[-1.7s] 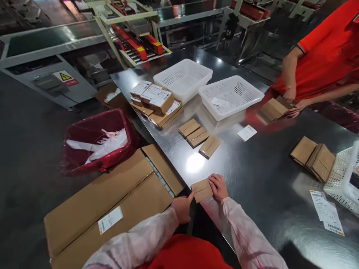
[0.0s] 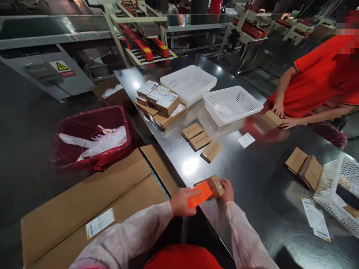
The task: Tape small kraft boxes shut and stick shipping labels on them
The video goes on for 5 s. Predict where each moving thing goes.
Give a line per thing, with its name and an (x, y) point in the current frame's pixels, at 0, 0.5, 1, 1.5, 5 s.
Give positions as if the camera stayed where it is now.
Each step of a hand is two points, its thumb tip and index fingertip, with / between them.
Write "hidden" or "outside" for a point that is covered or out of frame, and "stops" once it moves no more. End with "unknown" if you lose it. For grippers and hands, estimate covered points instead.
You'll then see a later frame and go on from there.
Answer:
orange tape dispenser: (200, 194) (197, 197) (175, 203) (194, 193) (238, 179)
small kraft box: (213, 187) (207, 191) (204, 190) (201, 189) (212, 154)
left hand: (194, 209)/(200, 191) (188, 213)/(195, 199) (171, 218)/(180, 203) (189, 206)/(195, 194) unknown
right hand: (218, 182)/(217, 180) (210, 198)/(205, 182) unknown

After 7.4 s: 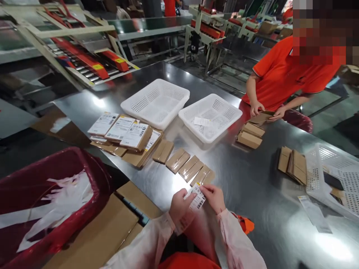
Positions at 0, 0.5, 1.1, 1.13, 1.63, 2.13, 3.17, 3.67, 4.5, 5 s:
strip of white shipping labels: (191, 205) (193, 192) (183, 205) (178, 210) (174, 196) (177, 192) (169, 193) (161, 185) (163, 180) (164, 173)
left hand: (195, 194)/(189, 199) (198, 190)/(196, 192) (178, 218)/(176, 216) (175, 219)/(173, 219) (178, 194)/(177, 194) (184, 178)/(176, 185) (164, 201)/(163, 201) (158, 189)/(160, 190) (171, 176)/(173, 173) (164, 172)/(167, 174)
right hand: (200, 187)/(198, 189) (208, 169)/(209, 170) (208, 168)/(217, 163) (206, 169)/(215, 163) (179, 192)/(174, 190) (184, 176)/(187, 177) (197, 158)/(204, 155) (168, 179)/(168, 172) (177, 160)/(179, 163) (184, 149)/(187, 152)

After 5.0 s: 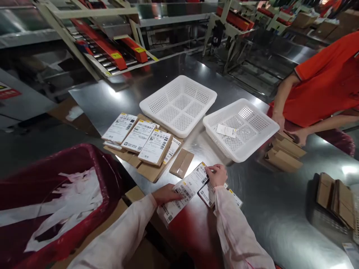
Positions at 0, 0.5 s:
strip of white shipping labels: (182, 194) (146, 210)
left hand: (184, 197)/(186, 196) (143, 216)/(142, 229)
right hand: (206, 166)/(207, 169) (186, 179)/(190, 166)

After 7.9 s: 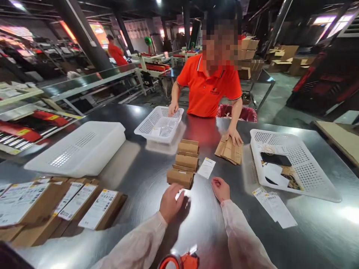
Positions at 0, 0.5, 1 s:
orange tape dispenser: (179, 262) outside outside
small kraft box: (180, 177) (171, 200) (150, 253)
left hand: (182, 196)/(184, 198) outside outside
right hand: (211, 180)/(211, 181) (177, 201)/(177, 204) (162, 238)/(158, 228)

